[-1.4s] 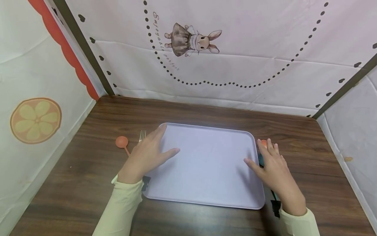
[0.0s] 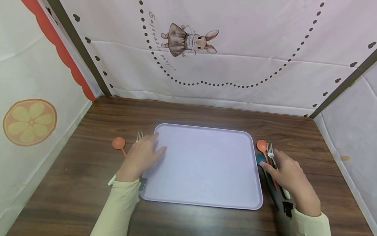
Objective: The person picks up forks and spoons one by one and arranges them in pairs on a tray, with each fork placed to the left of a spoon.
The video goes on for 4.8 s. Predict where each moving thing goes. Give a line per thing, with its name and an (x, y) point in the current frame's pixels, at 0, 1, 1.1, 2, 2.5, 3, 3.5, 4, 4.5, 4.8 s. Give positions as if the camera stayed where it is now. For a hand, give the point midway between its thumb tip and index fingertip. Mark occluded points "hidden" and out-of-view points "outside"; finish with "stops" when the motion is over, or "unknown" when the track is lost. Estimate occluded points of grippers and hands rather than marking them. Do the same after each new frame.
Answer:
fork with light green handle: (277, 168) (277, 168) (277, 168) (278, 171) (277, 170) (273, 167) (269, 165) (263, 165) (258, 166) (254, 166)
left hand: (154, 139) (147, 144) (147, 145) (147, 145) (146, 145) (145, 149) stops
right hand: (256, 156) (265, 165) (265, 165) (271, 174) (270, 173) (265, 170) (261, 167) (256, 167) (249, 166) (246, 167)

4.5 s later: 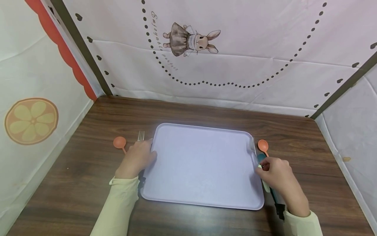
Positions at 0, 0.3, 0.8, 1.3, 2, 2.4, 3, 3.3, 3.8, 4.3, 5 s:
fork with light green handle: (260, 166) (255, 166) (250, 166) (247, 166) (244, 167) (241, 169) stops
right hand: (251, 167) (247, 167) (243, 166) (239, 167) (236, 168) (232, 170) (232, 175) (230, 175) (244, 167) (252, 167) (259, 175)

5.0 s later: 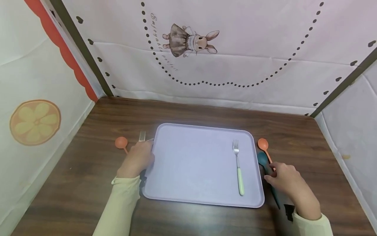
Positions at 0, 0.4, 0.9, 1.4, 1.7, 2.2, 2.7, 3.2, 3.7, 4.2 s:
dark teal spoon: (267, 173) (267, 173) (269, 177) (269, 177) (269, 176) (267, 174) (263, 172) (259, 170) (257, 169) (253, 167)
right hand: (259, 173) (260, 176) (261, 175) (261, 176) (260, 173) (257, 171) (253, 168) (249, 167) (247, 165) (243, 164)

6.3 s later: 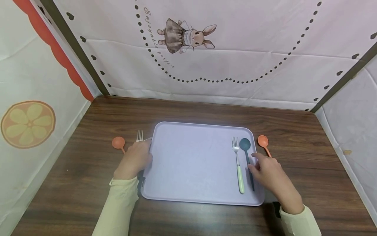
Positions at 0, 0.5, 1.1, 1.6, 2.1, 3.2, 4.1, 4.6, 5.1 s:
right hand: (242, 160) (244, 160) (247, 160) (251, 158) (255, 157) (259, 158) (264, 163) (262, 164) (261, 165)

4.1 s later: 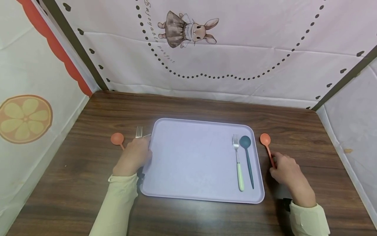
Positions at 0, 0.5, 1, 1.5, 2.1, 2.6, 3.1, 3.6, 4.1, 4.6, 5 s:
orange spoon: (272, 160) (270, 160) (269, 160) (266, 159) (262, 159) (259, 159) (256, 158) (254, 159) (250, 160) (247, 160) (243, 159)
right hand: (264, 161) (262, 163) (261, 163) (258, 161) (254, 161) (251, 161) (249, 160) (246, 160) (243, 161) (239, 162) (236, 162)

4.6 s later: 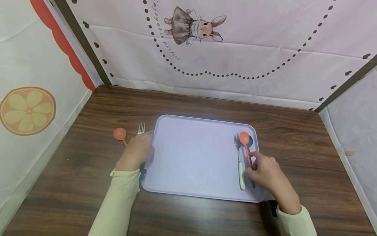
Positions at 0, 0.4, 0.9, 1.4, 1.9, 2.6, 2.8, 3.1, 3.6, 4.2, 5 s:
orange spoon: (250, 159) (246, 158) (243, 159) (237, 160) (233, 161) (225, 161) (223, 161) (221, 160) (218, 157) stops
right hand: (241, 161) (238, 161) (235, 161) (228, 163) (225, 163) (217, 165) (216, 166) (214, 167) (212, 165) (210, 171) (208, 173)

